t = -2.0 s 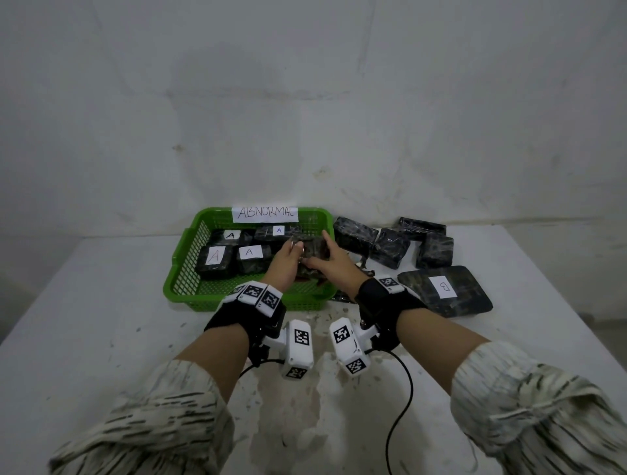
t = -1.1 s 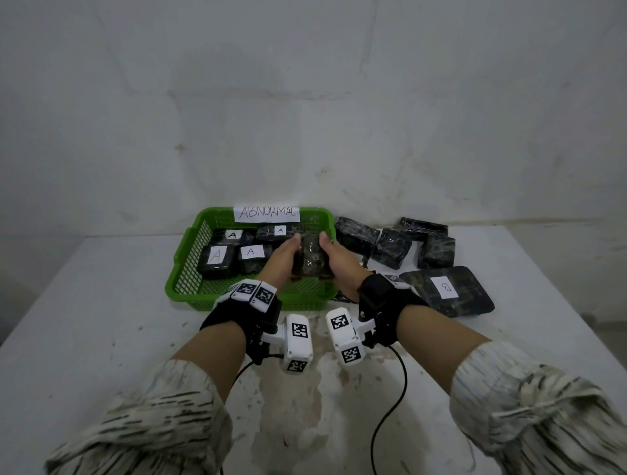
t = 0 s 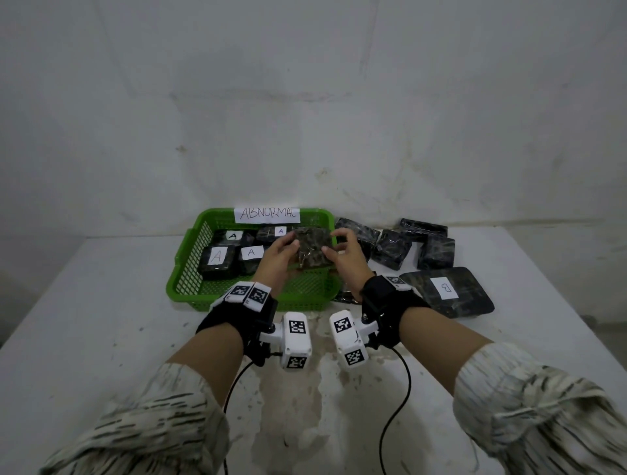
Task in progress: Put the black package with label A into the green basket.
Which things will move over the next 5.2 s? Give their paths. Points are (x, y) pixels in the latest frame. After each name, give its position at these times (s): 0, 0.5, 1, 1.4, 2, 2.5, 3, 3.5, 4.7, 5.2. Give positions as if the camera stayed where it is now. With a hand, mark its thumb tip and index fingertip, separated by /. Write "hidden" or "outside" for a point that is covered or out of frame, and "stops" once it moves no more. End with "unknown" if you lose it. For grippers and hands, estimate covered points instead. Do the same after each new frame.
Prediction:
black wrapped package with label A: (312, 248) (313, 249) (318, 255) (310, 253) (313, 256) (318, 258) (315, 263) (319, 263) (322, 260) (325, 256)
left hand: (298, 242)/(298, 233) (300, 239)/(294, 235) (308, 247)/(307, 234) (306, 249)/(301, 229) (299, 235)/(309, 250) (313, 253)/(306, 264) (311, 243)/(315, 241) (313, 250)/(317, 237) (313, 245)/(321, 246) (316, 241)/(314, 226)
right hand: (324, 248)/(328, 237) (321, 244)/(309, 246) (318, 242)/(305, 251) (308, 256)/(299, 251) (319, 239)/(308, 247) (329, 218)/(329, 237) (316, 239)/(312, 246) (315, 250)/(315, 244) (312, 247)/(322, 239) (336, 226)/(317, 248)

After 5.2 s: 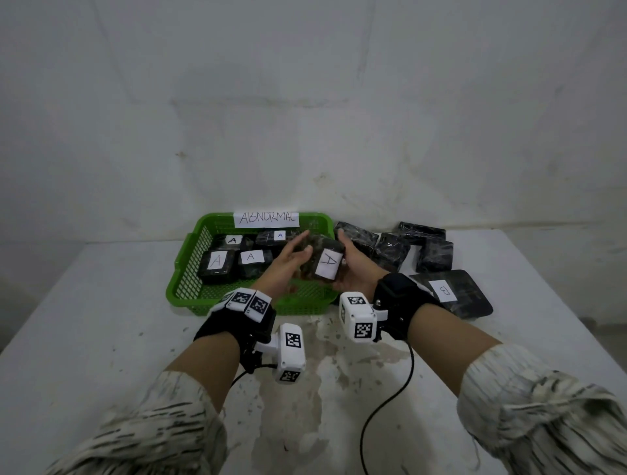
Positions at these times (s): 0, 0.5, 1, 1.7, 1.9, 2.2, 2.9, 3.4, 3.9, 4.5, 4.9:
black wrapped package with label A: (324, 260) (312, 258) (316, 255) (303, 265) (301, 265) (296, 255) (285, 256) stops
black wrapped package with label A: hidden hidden hidden (352, 262) (352, 262) (352, 262) (352, 262) (352, 262) (352, 262) (347, 267) (362, 243)
left hand: (315, 245)/(313, 230) (295, 251)/(300, 250) (306, 251)/(312, 259) (290, 268)/(284, 265) (287, 265)/(281, 266) (278, 284)/(270, 288) (278, 291)/(277, 295) (281, 289)/(276, 294) (343, 291)/(330, 274) (339, 295)/(330, 274) (340, 280)/(323, 268)
right hand: (335, 230)/(316, 252) (314, 249)/(314, 232) (313, 266)/(314, 249) (312, 256)/(311, 272) (307, 266)/(307, 272) (300, 257)/(305, 261) (295, 258)/(299, 260) (296, 249)/(303, 243) (363, 264)/(366, 258) (347, 265)/(364, 262) (359, 246)/(356, 245)

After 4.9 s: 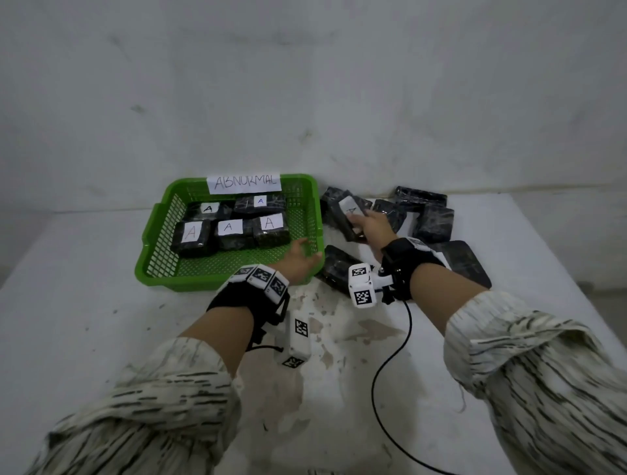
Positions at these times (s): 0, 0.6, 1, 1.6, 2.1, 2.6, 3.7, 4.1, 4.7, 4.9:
black wrapped package with label A: (349, 214) (298, 251) (292, 251) (290, 250) (278, 246) (281, 254) (287, 244) (281, 244) (282, 249) (286, 248)
left hand: (325, 255)/(307, 241) (290, 232)/(293, 221) (284, 235)/(282, 221) (285, 251)/(274, 222) (260, 231)/(269, 229) (281, 231)/(280, 218) (283, 246)/(273, 213) (269, 228)/(272, 220) (277, 231)/(277, 226) (281, 237)/(281, 227)
right hand: (347, 217)/(344, 215) (293, 222)/(287, 230) (292, 234)/(282, 233) (289, 255)/(280, 239) (295, 239)/(283, 225) (286, 232)/(279, 235) (281, 257)/(286, 226) (293, 229)/(286, 218) (283, 238)/(287, 217) (283, 247)/(289, 218)

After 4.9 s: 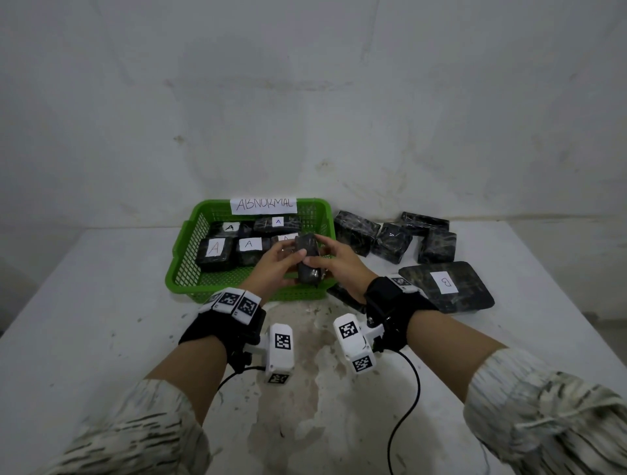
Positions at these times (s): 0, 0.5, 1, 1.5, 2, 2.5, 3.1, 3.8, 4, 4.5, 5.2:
black wrapped package with label A: (308, 259) (307, 255) (307, 263) (303, 258) (298, 260) (306, 258) (303, 257) (304, 258) (305, 258) (290, 269) (229, 266)
left hand: (303, 250)/(302, 241) (292, 251)/(290, 238) (300, 242)/(299, 229) (303, 251)/(305, 237) (290, 237)/(300, 232) (301, 245)/(308, 243) (289, 237)/(292, 234) (300, 250)/(299, 242) (300, 250)/(299, 247) (282, 254)/(283, 246) (190, 263)/(159, 256)
right hand: (305, 259)/(309, 234) (314, 249)/(316, 232) (305, 253)/(313, 242) (302, 262)/(301, 250) (298, 255)/(299, 230) (306, 256)/(299, 244) (304, 240)/(306, 272) (309, 244)/(302, 246) (310, 244)/(303, 246) (286, 248)/(286, 242) (244, 266)/(249, 266)

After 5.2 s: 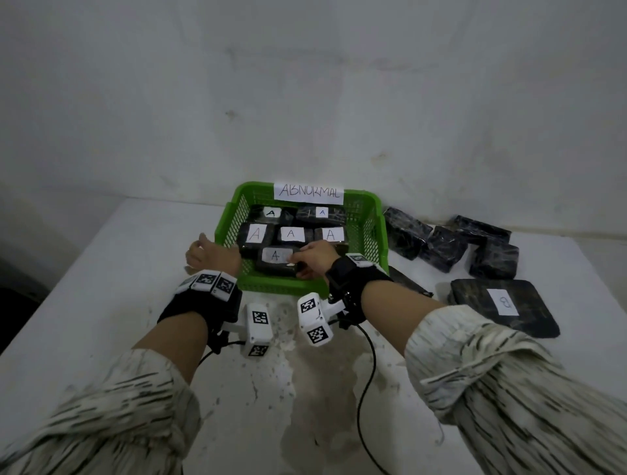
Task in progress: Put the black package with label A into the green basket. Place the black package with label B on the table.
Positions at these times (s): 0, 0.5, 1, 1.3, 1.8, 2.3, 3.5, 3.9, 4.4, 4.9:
black wrapped package with label A: (277, 260) (251, 261) (257, 263) stops
small black wrapped package with label B: (443, 249) (443, 249) (443, 249) (443, 249) (444, 241) (443, 241) (379, 267) (375, 260) (390, 260) (415, 268)
left hand: (233, 249)/(202, 237) (228, 260)/(213, 250) (259, 239)/(234, 223) (353, 234)/(331, 210) (389, 251)/(369, 225) (390, 253)/(371, 224) (378, 252)/(379, 241) (373, 244)/(366, 226) (386, 259)/(380, 227) (405, 257)/(405, 236)
right hand: (290, 259)/(296, 260) (263, 261)/(268, 264) (310, 231)/(312, 221) (396, 225)/(406, 213) (424, 263)/(434, 224) (436, 234)/(443, 228) (395, 241)/(379, 251) (385, 250)/(378, 247) (395, 269)/(398, 252) (416, 256)/(410, 250)

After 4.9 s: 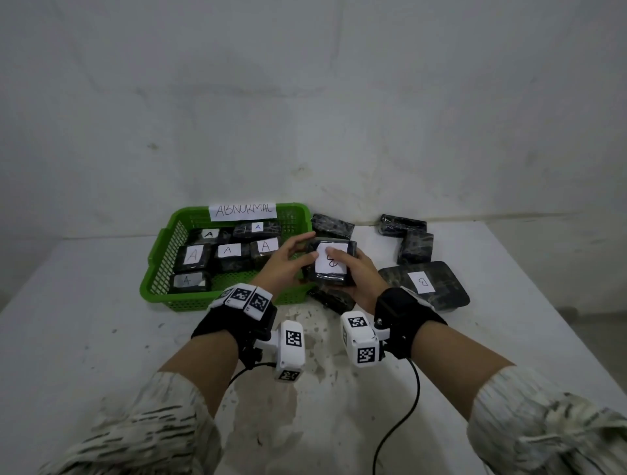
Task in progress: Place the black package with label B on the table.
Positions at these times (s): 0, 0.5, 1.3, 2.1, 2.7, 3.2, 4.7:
small black wrapped package with label B: (331, 261) (321, 259) (313, 265) (317, 262) (320, 267) (319, 262) (316, 268)
left hand: (316, 252)/(316, 234) (297, 248)/(302, 240) (306, 244)/(303, 236) (308, 259)/(297, 238) (312, 240)/(302, 235) (309, 243)/(315, 243) (310, 248)/(311, 242)
right hand: (326, 250)/(325, 246) (327, 238)/(319, 245) (317, 238)/(308, 247) (309, 269)/(309, 259) (313, 245)/(313, 243) (314, 256)/(315, 245) (309, 261)/(306, 242)

